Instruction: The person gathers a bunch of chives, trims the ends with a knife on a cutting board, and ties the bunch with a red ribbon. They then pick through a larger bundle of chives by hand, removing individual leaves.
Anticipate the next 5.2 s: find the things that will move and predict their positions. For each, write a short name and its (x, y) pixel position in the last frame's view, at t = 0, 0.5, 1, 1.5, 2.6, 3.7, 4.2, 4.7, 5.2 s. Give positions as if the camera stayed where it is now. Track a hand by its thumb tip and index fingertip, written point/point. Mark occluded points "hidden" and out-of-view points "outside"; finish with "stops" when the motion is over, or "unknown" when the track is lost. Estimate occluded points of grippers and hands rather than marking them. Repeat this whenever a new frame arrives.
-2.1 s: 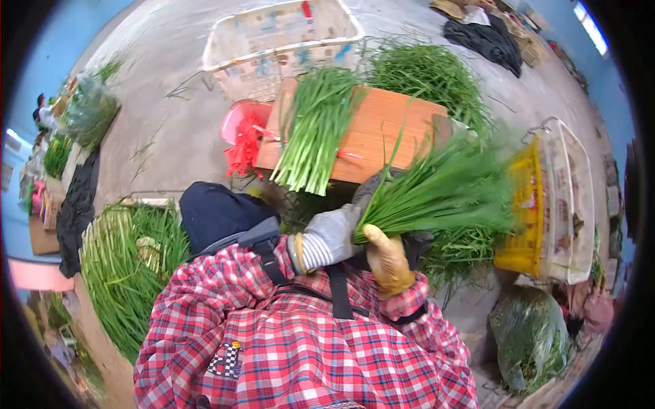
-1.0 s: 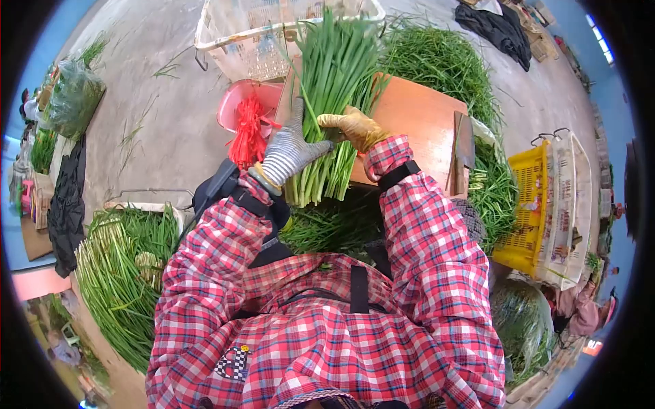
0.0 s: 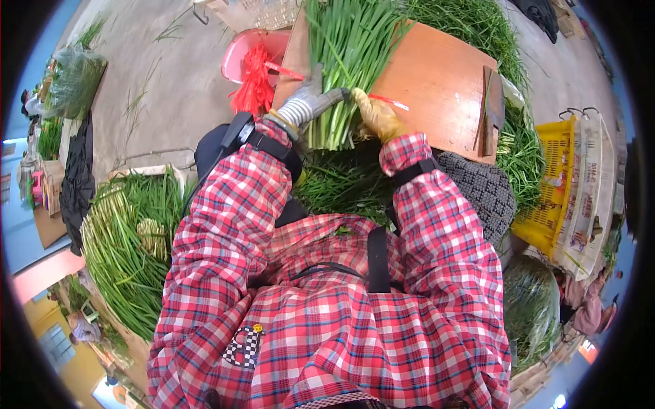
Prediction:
trimmed bunch of green chives: (346, 61) (350, 64) (317, 52) (324, 55) stops
bunch of chives with pale stems: hidden hidden hidden hidden hidden (132, 281) (143, 283) (148, 275) (154, 258)
left hand: (345, 92)/(314, 63) (351, 91)/(320, 64) (307, 92)/(274, 74) (84, 277)/(70, 276) (103, 297)/(92, 297) (115, 290)/(101, 285) (115, 291)/(106, 287) (113, 264)/(103, 261) (121, 249)/(112, 236)
right hand: (354, 91)/(361, 111) (352, 84)/(369, 104) (356, 78)/(356, 93) (168, 203)/(163, 197) (110, 258)/(105, 239) (115, 244)/(115, 237) (133, 242)/(130, 233) (132, 243)/(128, 230) (123, 241)/(115, 222)

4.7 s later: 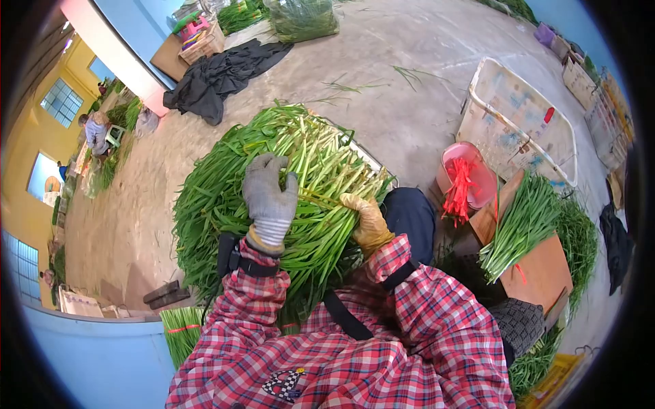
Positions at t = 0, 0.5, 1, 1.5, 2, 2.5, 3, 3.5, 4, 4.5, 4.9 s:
bunch of chives with pale stems: (319, 230) (336, 226) (339, 231) (328, 231) (328, 228) (329, 235) (332, 238) (318, 248) (297, 260) (355, 301) (437, 308)
left hand: (295, 178)/(288, 164) (320, 183)/(323, 163) (320, 203)/(329, 189) (308, 188)/(292, 175) (315, 193)/(309, 181) (303, 167)/(299, 164) (318, 183)/(315, 173) (315, 202)/(319, 194) (326, 207)/(331, 198) (320, 231)/(334, 198) (437, 307)/(452, 254)
right hand: (345, 197)/(342, 181) (341, 185)/(339, 162) (350, 202)/(345, 180) (343, 200)/(345, 178) (335, 195)/(332, 175) (334, 203)/(341, 173) (341, 205)/(348, 175) (330, 215)/(330, 189) (321, 218)/(323, 206) (500, 288)/(487, 266) (587, 309)/(581, 282)

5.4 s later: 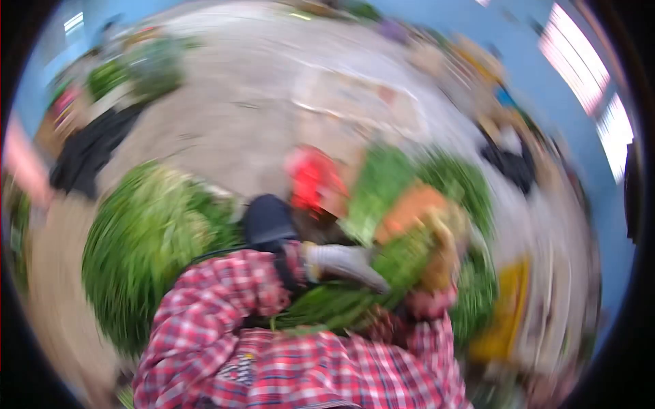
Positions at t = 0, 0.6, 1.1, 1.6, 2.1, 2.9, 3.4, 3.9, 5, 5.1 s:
bunch of chives with pale stems: (368, 286) (408, 282) (441, 295) (482, 225) (441, 222) (427, 222) (426, 222) (427, 224) (465, 218) (474, 216)
cleaver knife: (463, 244) (463, 244) (463, 244) (463, 244) (496, 275) (481, 251) (480, 250) (475, 247) (463, 244) (465, 244)
left hand: (386, 293)/(400, 277) (394, 289)/(403, 288) (439, 312)/(437, 305) (482, 240)/(478, 234) (446, 235)/(457, 227) (436, 238)/(448, 230) (438, 235)/(448, 232) (439, 233)/(447, 232) (469, 229)/(476, 214) (477, 228)/(484, 211)
right hand: (437, 221)/(426, 220) (468, 267)/(461, 244) (476, 285)/(474, 269) (463, 262)/(475, 259) (476, 288)/(476, 286) (465, 281)/(476, 273) (465, 280)/(475, 273) (463, 275)/(468, 274) (446, 264)/(458, 251) (449, 263)/(462, 251)

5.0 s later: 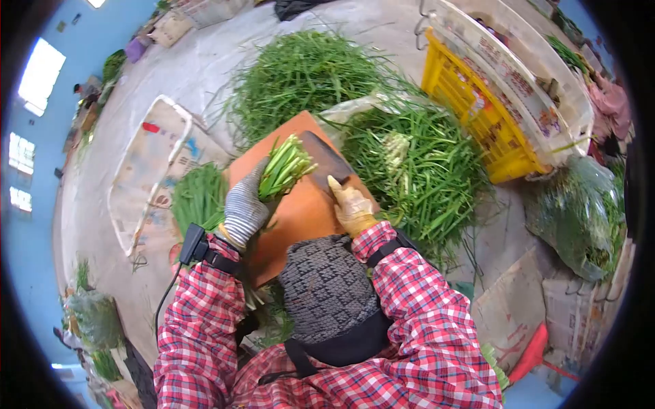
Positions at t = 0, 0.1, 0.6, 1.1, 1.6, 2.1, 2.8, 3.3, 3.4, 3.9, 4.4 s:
bunch of chives with pale stems: (258, 194) (251, 194) (225, 244) (219, 290) (230, 324) outside (205, 361) (178, 349) (176, 345) (185, 348) (117, 292)
cleaver knife: (327, 164) (326, 168) (212, 338) stops
left hand: (281, 191)/(267, 161) (275, 193)/(258, 158) (254, 265)/(232, 179) (240, 306)/(234, 256) (263, 299)/(202, 263) outside/(282, 406) (195, 337)/(218, 324) (156, 349)/(177, 327) (178, 361)/(179, 326) (233, 379)/(154, 342) (193, 314)/(152, 267)
right hand: (339, 205)/(333, 177) (336, 206)/(334, 175) (345, 180)/(382, 68) (485, 91)/(496, 31) (197, 318)/(232, 173) unknown

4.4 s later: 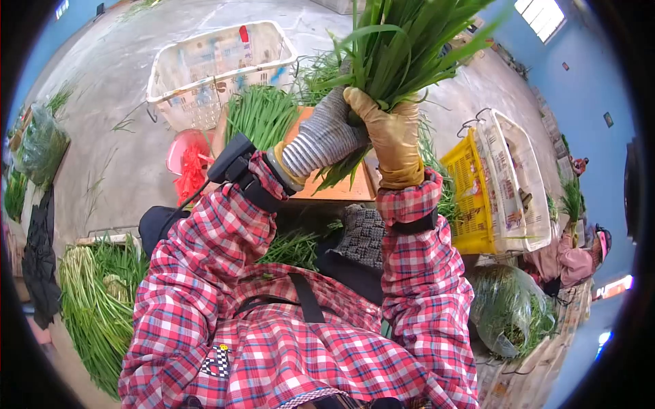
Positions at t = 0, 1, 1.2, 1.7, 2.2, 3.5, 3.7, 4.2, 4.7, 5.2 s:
bunch of chives with pale stems: (384, 82) (359, 151) (369, 150) (370, 155) (423, 152) (113, 171) (121, 166) (127, 183) (122, 186) (138, 201)
left hand: (378, 133)/(369, 96) (250, 244)/(268, 206) (243, 263)/(260, 225) (244, 253)/(250, 219) (239, 196)/(252, 150) (34, 120)/(63, 62) (46, 118)/(77, 62) (50, 128)/(74, 89) (49, 132)/(69, 103) (71, 133)/(97, 109)
right hand: (346, 96)/(366, 66) (375, 121)/(374, 123) (378, 123)/(381, 116) (381, 130)/(384, 126) (422, 110)/(415, 108) (311, 235)/(302, 200) (233, 250)/(201, 221) (279, 263)/(276, 202) (291, 260)/(278, 234) (216, 218)/(205, 213)

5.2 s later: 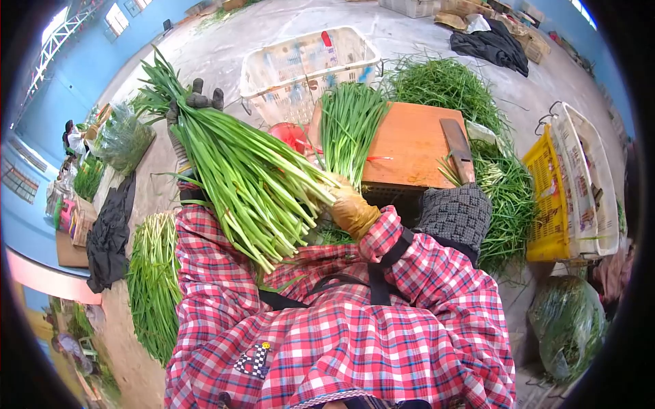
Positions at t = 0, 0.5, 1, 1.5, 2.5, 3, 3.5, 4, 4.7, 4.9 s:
bunch of chives with pale stems: (233, 164) (242, 172) (231, 166) (226, 148) (211, 149) (226, 141) (215, 147) (221, 147) (230, 150) (231, 150)
left hand: (172, 102)/(198, 84) (191, 116)/(215, 103) (179, 125)/(195, 120) (171, 129)/(180, 125) (154, 137)/(160, 133) (156, 131)/(170, 119) (161, 142)/(170, 131) (161, 137)/(171, 126) (167, 138)/(178, 130) (170, 143)/(179, 135)
right hand: (308, 181)/(297, 178) (319, 186)/(313, 192) (388, 208)/(378, 168) (372, 227)/(367, 224) (382, 212)/(378, 221) (286, 180)/(285, 161) (378, 215)/(375, 217) (307, 173)/(298, 179) (267, 172)/(262, 182) (298, 183)/(295, 214)

